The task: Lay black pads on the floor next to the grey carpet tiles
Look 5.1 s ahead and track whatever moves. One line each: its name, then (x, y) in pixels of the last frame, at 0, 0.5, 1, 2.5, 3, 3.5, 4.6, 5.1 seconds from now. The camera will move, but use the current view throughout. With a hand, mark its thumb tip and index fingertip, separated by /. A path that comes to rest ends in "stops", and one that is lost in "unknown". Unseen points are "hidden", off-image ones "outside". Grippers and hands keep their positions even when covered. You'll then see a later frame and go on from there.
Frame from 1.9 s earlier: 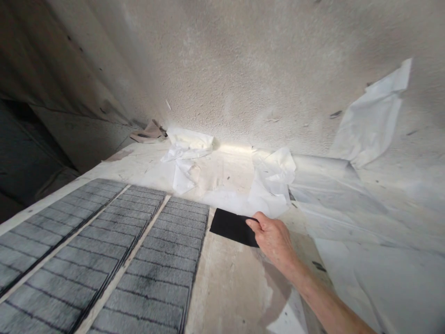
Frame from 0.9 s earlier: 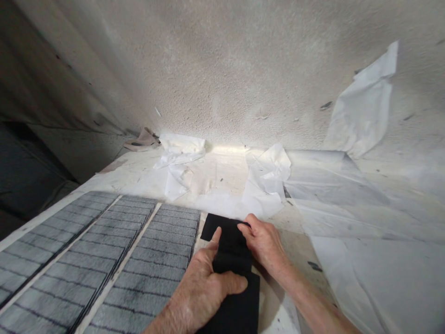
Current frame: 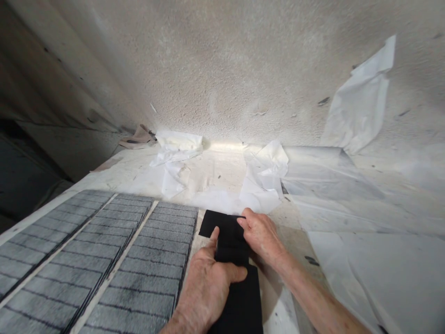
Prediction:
black rectangular pad: hidden hidden hidden (240, 322) (247, 275) (229, 242) stops
stack of black pads: (235, 292) (233, 290) (235, 291) (192, 285) (199, 297) hidden (225, 284) (224, 287)
left hand: (244, 271)/(224, 230) (239, 266)/(220, 227) (238, 263)/(216, 227) (217, 272)/(214, 268) (205, 271)/(202, 273) unknown

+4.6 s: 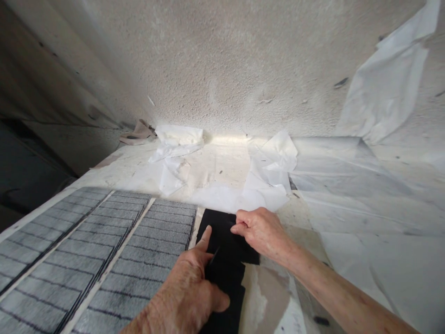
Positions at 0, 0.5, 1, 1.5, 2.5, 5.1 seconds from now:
black rectangular pad: (228, 241) (231, 243) (229, 243) (229, 242) (226, 244) (215, 241)
stack of black pads: (224, 292) (222, 296) (220, 296) (218, 297) (212, 297) hidden
left hand: (225, 299)/(211, 232) (222, 303)/(211, 237) (219, 298)/(207, 235) (216, 299)/(208, 234) (212, 300)/(207, 235) unknown
right hand: (235, 228)/(243, 233) (254, 229)/(256, 238) (253, 228)/(255, 237) (256, 231)/(253, 227) (232, 292)/(237, 244) unknown

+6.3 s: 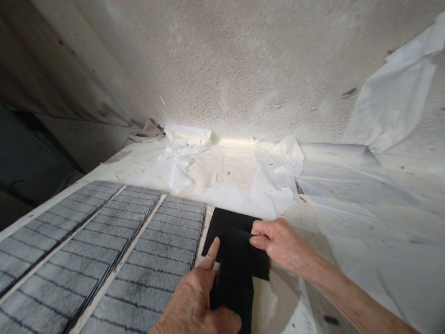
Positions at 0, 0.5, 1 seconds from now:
left hand: (236, 314)/(245, 277) (236, 312)/(225, 242) (237, 311)/(223, 242)

